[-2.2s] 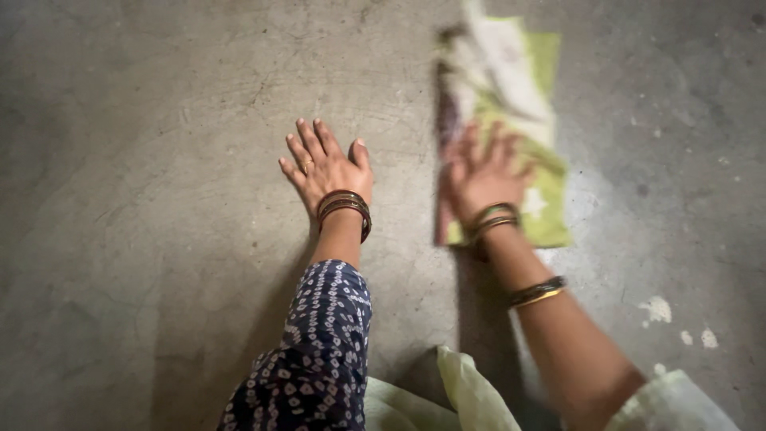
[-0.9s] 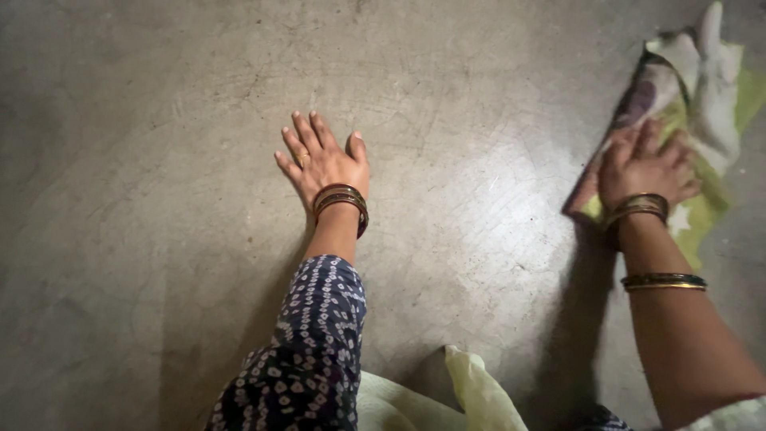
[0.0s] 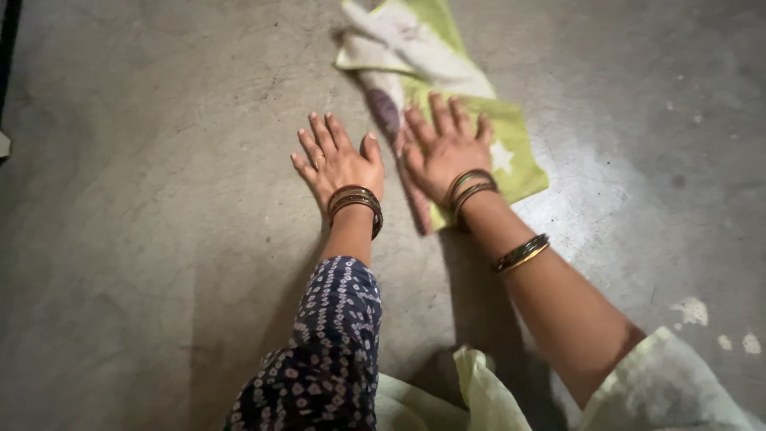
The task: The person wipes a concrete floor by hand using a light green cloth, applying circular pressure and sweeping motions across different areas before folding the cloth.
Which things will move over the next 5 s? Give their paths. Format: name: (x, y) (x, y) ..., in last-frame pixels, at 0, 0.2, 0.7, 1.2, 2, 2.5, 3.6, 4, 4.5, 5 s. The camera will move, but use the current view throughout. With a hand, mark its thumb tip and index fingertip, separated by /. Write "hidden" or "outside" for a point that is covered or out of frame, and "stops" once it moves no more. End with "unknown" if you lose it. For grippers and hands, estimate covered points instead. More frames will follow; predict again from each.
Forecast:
light green and white cloth: (443, 110) (537, 83) (706, 124) (483, 127) (583, 103) (589, 158) (758, 183) (529, 171) (735, 156) (683, 160)
left hand: (368, 140)/(326, 116) (369, 138)/(324, 116) (369, 139)/(324, 116) (370, 139)/(325, 116) (372, 138)/(326, 115) (375, 139)/(331, 116) (474, 181)/(435, 145) (465, 183)/(432, 145) (471, 180)/(434, 145) (472, 180)/(435, 146)
right hand: (409, 146)/(415, 105) (493, 109)/(510, 70) (654, 132)/(691, 104) (436, 158)/(455, 116) (536, 126)/(559, 89) (538, 180)/(563, 144) (673, 182)/(718, 153) (485, 200)/(496, 158) (680, 167)/(708, 133) (623, 164)/(658, 135)

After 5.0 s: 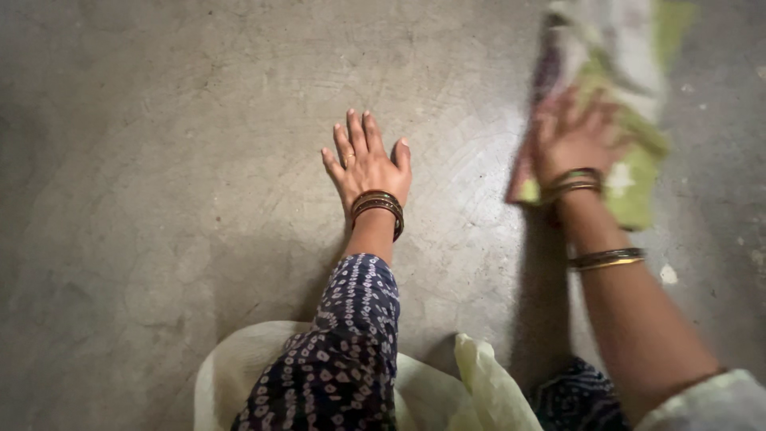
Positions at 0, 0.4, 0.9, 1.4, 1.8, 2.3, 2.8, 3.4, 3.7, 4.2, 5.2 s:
light green and white cloth: (595, 105) (454, 112) (681, 101) (571, 106) (451, 107) (707, 111) (512, 117) (625, 105) (724, 127) (486, 119) (687, 129)
right hand: (540, 114)/(574, 84) (411, 146)/(420, 109) (636, 107)/(674, 78) (519, 117)/(552, 85) (415, 138)/(422, 100) (675, 114)/(714, 87) (462, 145)/(486, 108) (569, 122)/(598, 89) (696, 135)/(744, 116) (435, 145)/(458, 110) (631, 125)/(670, 104)

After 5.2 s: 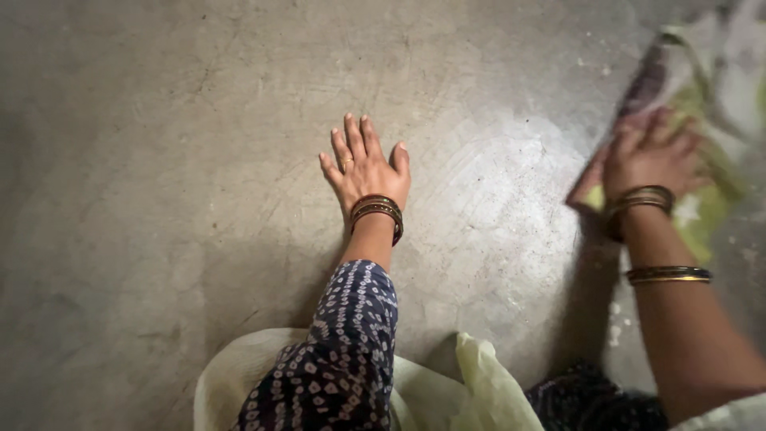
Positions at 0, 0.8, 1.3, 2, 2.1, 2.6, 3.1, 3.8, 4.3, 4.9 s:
light green and white cloth: (676, 132) (493, 106) (477, 113) (454, 124) (473, 114) (717, 123) (648, 92) (646, 63) (562, 78) (466, 96)
left hand: (398, 148)/(361, 118) (401, 147)/(363, 117) (399, 148)/(360, 117) (399, 150)/(362, 116) (400, 148)/(363, 116) (407, 142)/(369, 109) (418, 136)/(382, 97) stops
right hand: (622, 128)/(660, 107) (453, 136)/(471, 100) unknown

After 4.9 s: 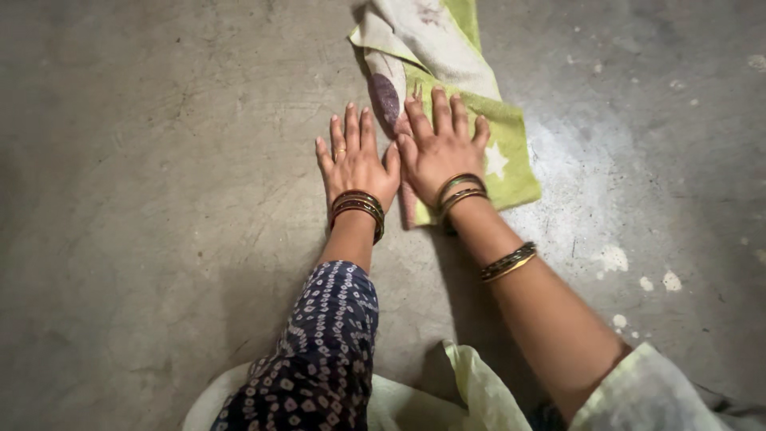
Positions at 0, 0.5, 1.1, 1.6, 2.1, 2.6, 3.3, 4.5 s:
light green and white cloth: (445, 105) (731, 108) (491, 99) (569, 84) (735, 132) (446, 48) (723, 30) (728, 19)
left hand: (393, 148)/(363, 109) (396, 148)/(362, 109) (396, 147)/(364, 108) (397, 148)/(363, 108) (397, 147)/(362, 108) (407, 45)/(378, 26) (429, 9)/outside outside
right hand: (403, 137)/(415, 97) (714, 113)/(753, 92) (442, 126)/(464, 89) (517, 104)/(546, 66) (714, 110)/outside (413, 82)/(421, 40) outside outside

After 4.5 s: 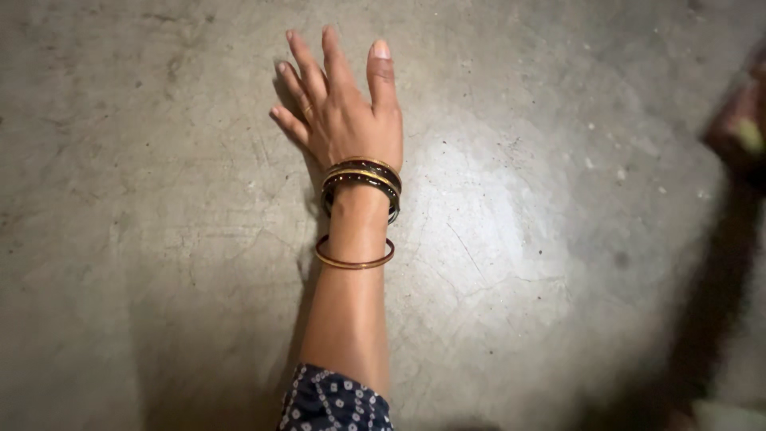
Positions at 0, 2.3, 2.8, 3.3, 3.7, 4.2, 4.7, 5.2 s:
light green and white cloth: (742, 120) hidden outside outside outside outside outside outside
right hand: (656, 2)/outside (258, 165)/(261, 135) (221, 195)/(252, 148) (78, 314)/(128, 237) (66, 311)/(112, 234) (75, 307)/(119, 232) (110, 416)/(151, 312) outside/(160, 337)

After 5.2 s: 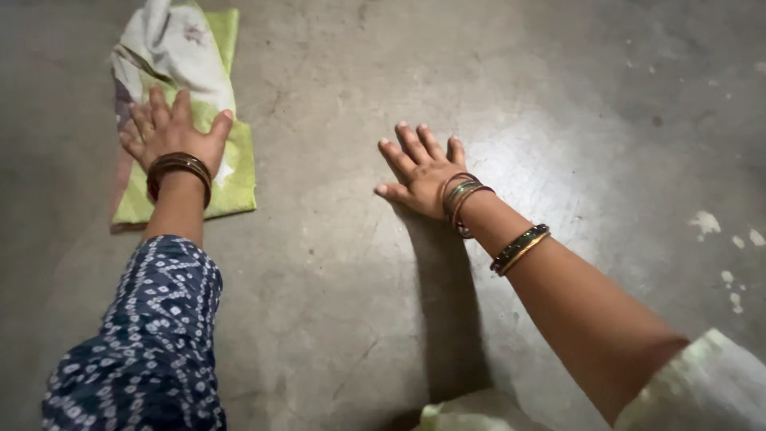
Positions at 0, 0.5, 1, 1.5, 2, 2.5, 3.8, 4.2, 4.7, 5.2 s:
light green and white cloth: (182, 114) (252, 143) (306, 135) (472, 159) (571, 182) (753, 195) (549, 193) (457, 217) (448, 207) (451, 137)
left hand: (232, 118)/(187, 88) (304, 147)/(259, 112) (348, 143)/(306, 110) (408, 161)/(384, 137) (407, 255)/(359, 234) (411, 252)/(363, 232) (403, 254)/(361, 231) (401, 251)/(361, 230) (428, 197)/(402, 167) (458, 135)/(435, 108)
right hand: (380, 189)/(386, 139) (390, 185)/(393, 135) (391, 174)/(390, 132) (439, 150)/(443, 119) (514, 229)/(522, 181) (673, 198)/(696, 165) (497, 226)/(495, 185) (425, 263)/(410, 225) (456, 216)/(460, 174) (476, 127)/(470, 101)

